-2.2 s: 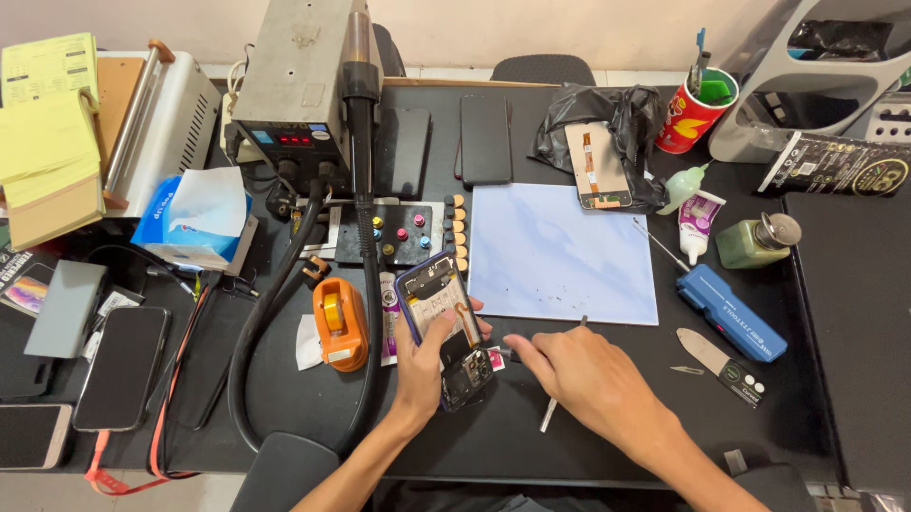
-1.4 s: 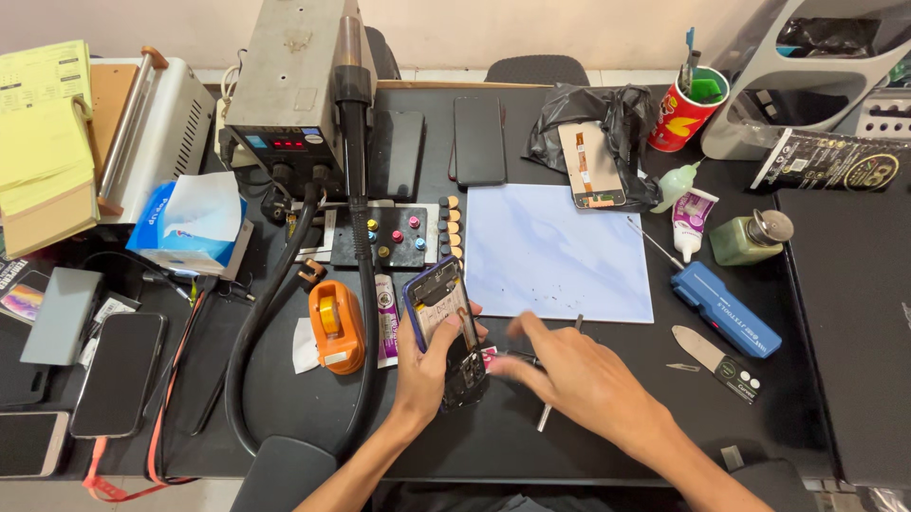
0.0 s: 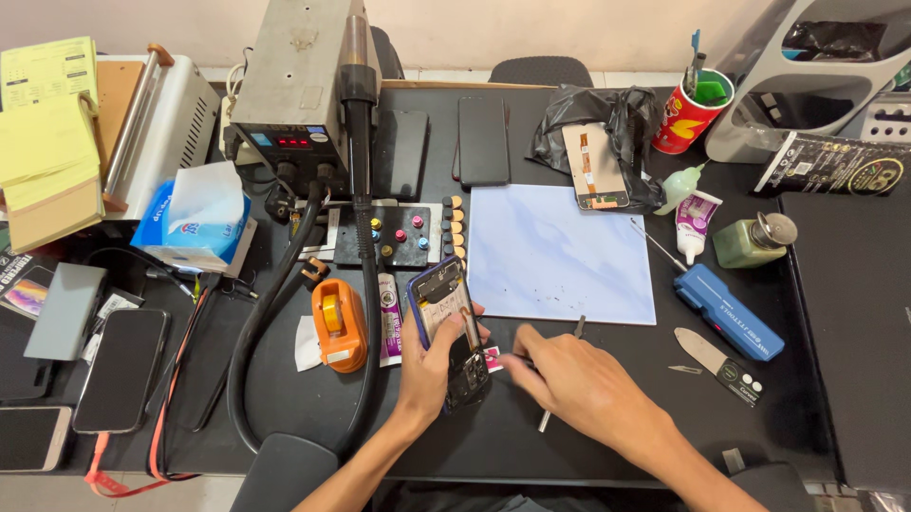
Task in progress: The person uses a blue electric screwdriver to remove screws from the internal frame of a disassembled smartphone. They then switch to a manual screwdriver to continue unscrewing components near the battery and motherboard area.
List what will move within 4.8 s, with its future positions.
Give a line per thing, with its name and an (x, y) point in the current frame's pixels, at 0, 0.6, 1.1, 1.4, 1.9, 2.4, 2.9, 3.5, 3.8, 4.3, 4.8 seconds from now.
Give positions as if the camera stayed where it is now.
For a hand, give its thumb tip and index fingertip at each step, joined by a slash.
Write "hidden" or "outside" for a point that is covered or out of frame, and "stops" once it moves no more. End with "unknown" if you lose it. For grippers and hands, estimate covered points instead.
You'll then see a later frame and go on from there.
disassembled blue smartphone: (448, 333) (452, 337) (453, 338) (455, 339) (455, 339) (457, 341) (457, 341) (458, 342) (455, 338) (441, 333) (414, 322)
black manual screwdriver: (527, 363) (527, 371) (520, 366) (515, 363) (508, 359) (521, 364) (526, 363) (531, 354) (533, 350) (531, 341) (530, 357)
left hand: (456, 315)/(463, 298) (459, 316)/(469, 302) (460, 316)/(470, 302) (462, 317)/(470, 298) (464, 317)/(470, 300) (465, 318)/(471, 301) (464, 316)/(471, 302) (465, 317)/(472, 303) (459, 315)/(469, 302) (441, 304)/(468, 302) (408, 297)/(427, 289)
right hand: (503, 367)/(525, 353) (511, 379)/(525, 359) (516, 369)/(523, 356) (509, 367)/(503, 357) (508, 365)/(517, 361) (522, 378)/(510, 345) (516, 381)/(513, 347) (516, 368)/(530, 337) (518, 368)/(525, 338) (513, 358)/(524, 327) (518, 375)/(520, 347)

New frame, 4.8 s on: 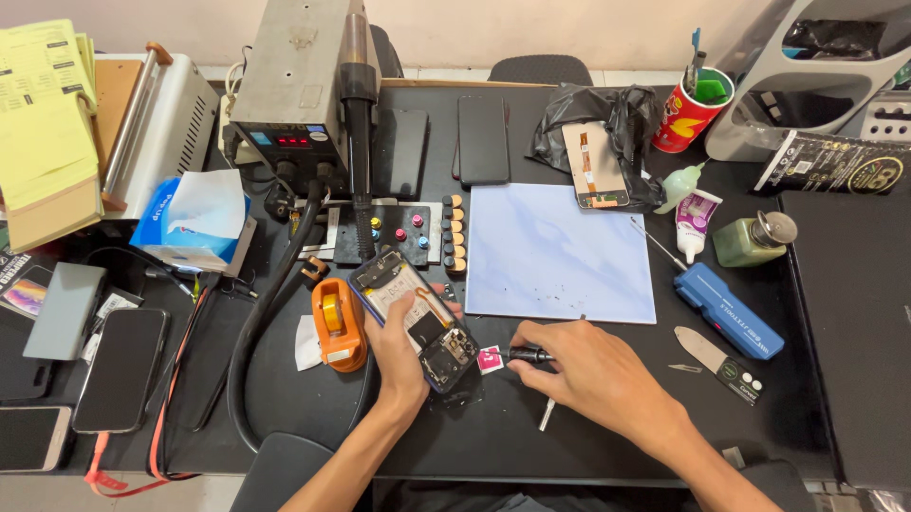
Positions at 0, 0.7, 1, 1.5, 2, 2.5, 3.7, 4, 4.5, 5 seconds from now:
disassembled blue smartphone: (414, 320) (420, 323) (421, 324) (423, 324) (422, 324) (425, 325) (436, 332) (432, 330) stops
left hand: (408, 294)/(427, 286) (417, 296)/(435, 288) (418, 297)/(438, 291) (420, 297)/(440, 291) (421, 299)/(433, 286) (422, 298)/(434, 287) (426, 301)/(457, 300) (424, 300)/(451, 298) (417, 297)/(446, 292) (419, 298)/(446, 291)
right hand: (518, 372)/(520, 345) (515, 371)/(519, 344) (513, 374)/(519, 349) (510, 357)/(540, 368) (505, 382)/(514, 345) (497, 381)/(523, 341) (509, 372)/(524, 339) (516, 371)/(533, 342) (527, 385)/(539, 354) (524, 383)/(537, 356)

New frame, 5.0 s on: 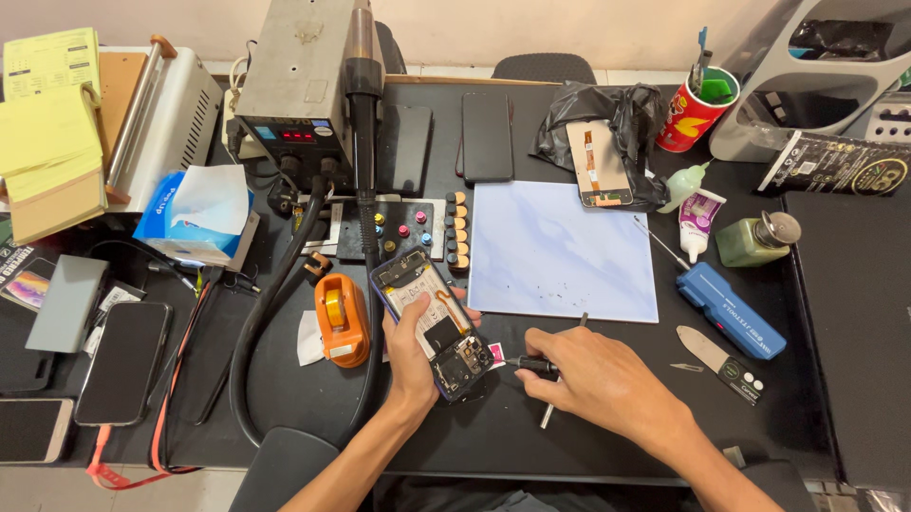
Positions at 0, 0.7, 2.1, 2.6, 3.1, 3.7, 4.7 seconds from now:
disassembled blue smartphone: (431, 323) (440, 324) (437, 325) (431, 322) (445, 328) (466, 339) (477, 349)
black manual screwdriver: (537, 366) hidden (525, 367) hidden hidden hidden (565, 328)
left hand: (421, 295)/(449, 289) (435, 301)/(455, 291) (432, 301)/(453, 290) (426, 297)/(445, 288) (442, 297)/(468, 297) (462, 304)/(493, 308) (473, 310)/(505, 321)
right hand: (527, 381)/(539, 355) (513, 366)/(547, 370) (510, 378)/(531, 361) (536, 331)/(541, 322) (569, 285)/(580, 289) (588, 288)/(582, 278) (563, 340)/(568, 323)

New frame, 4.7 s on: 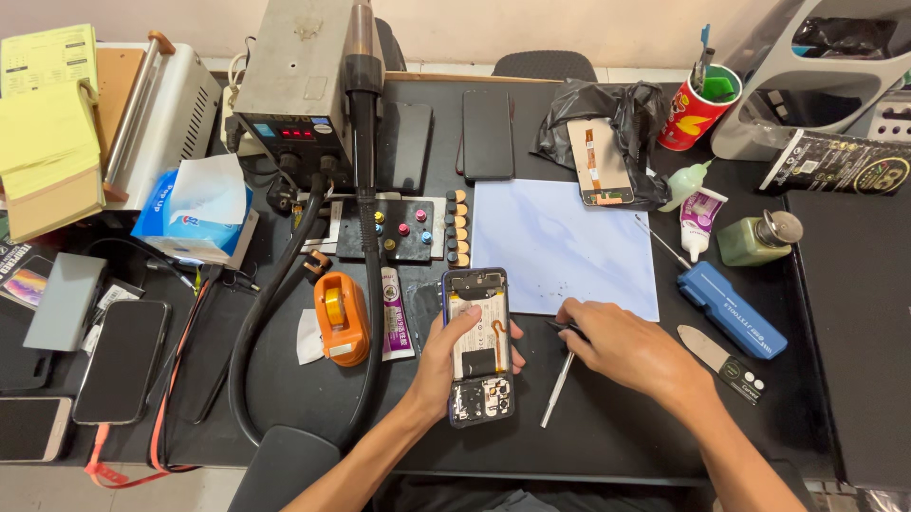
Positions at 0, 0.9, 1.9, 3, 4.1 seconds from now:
disassembled blue smartphone: (478, 347) (473, 341) (431, 307) stops
black manual screwdriver: (567, 327) (542, 378) (540, 374) (543, 336) (488, 384)
left hand: (474, 308)/(506, 319) (452, 293)/(508, 320) (396, 263)/(455, 269) (384, 263)/(451, 269) (383, 276)/(452, 280)
right hand: (565, 339)/(569, 322) (533, 356)/(542, 345) (525, 366)/(538, 347) (531, 356)/(537, 317) (477, 406)/(476, 369)

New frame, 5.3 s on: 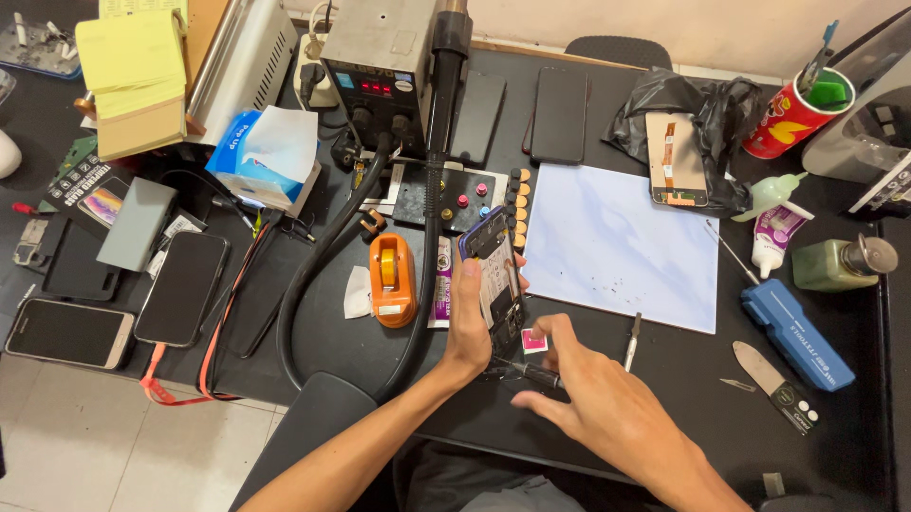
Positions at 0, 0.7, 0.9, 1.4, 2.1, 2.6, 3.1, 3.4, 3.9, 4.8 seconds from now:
disassembled blue smartphone: (494, 284) (485, 282) (486, 281) (490, 289) (492, 289) (493, 290) (491, 287) (493, 287) (497, 295) (506, 299)
black manual screwdriver: (541, 375) (564, 368) (566, 356) (540, 371) (538, 376) (539, 374) (538, 374) (550, 373) (542, 372) (541, 380)
left hand: (469, 264)/(509, 249) (447, 247)/(514, 262) (442, 243)/(513, 261) (444, 240)/(515, 255) (449, 242)/(517, 256) (450, 243)/(519, 261) (455, 248)/(521, 266) (458, 253)/(516, 264) (448, 245)/(519, 253) (458, 239)/(534, 269)
right hand: (519, 397)/(545, 336) (543, 380)/(557, 351) (547, 370)/(561, 340) (526, 389)/(520, 349) (526, 392)/(517, 356) (529, 389)/(519, 356) (526, 389)/(517, 353) (528, 371)/(547, 374) (529, 390)/(545, 351) (524, 394)/(541, 357)

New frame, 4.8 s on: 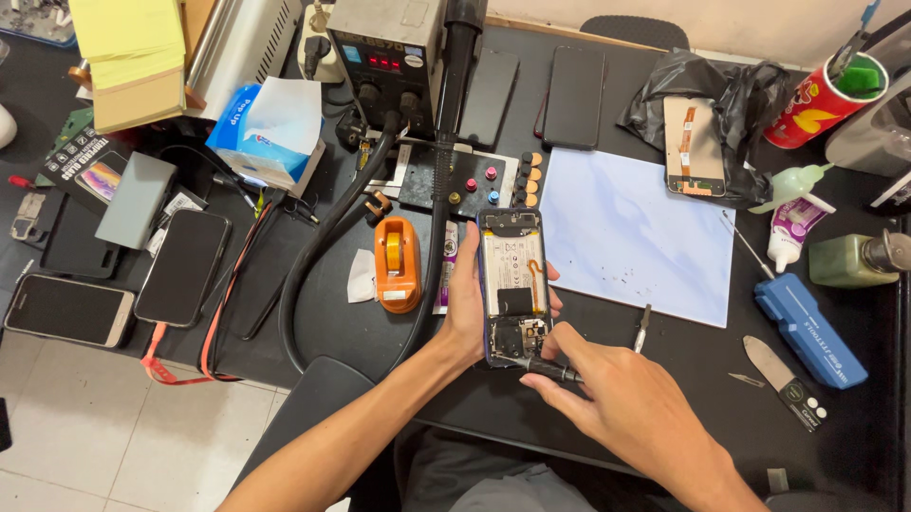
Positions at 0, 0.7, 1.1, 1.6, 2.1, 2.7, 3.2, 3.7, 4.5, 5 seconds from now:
black manual screwdriver: (548, 370) (544, 372) (548, 375) (553, 371) (571, 361) (527, 357) (524, 361) (524, 359) (523, 363) (559, 339)
left hand: (466, 223)/(544, 257) (473, 238)/(528, 252) (481, 246)/(520, 241) (479, 247)/(521, 244) (467, 238)/(529, 256) (459, 237)/(522, 257) (460, 238)/(524, 259) (467, 237)/(524, 256) (467, 244)/(522, 264) (469, 235)/(535, 261)
right hand: (531, 384)/(549, 347) (532, 379)/(558, 350) (527, 390)/(559, 345) (534, 379)/(557, 368) (541, 372)/(562, 335) (506, 371)/(513, 352) (510, 381)/(514, 361) (514, 378)/(516, 353) (506, 376)/(517, 352) (547, 358)/(548, 315)

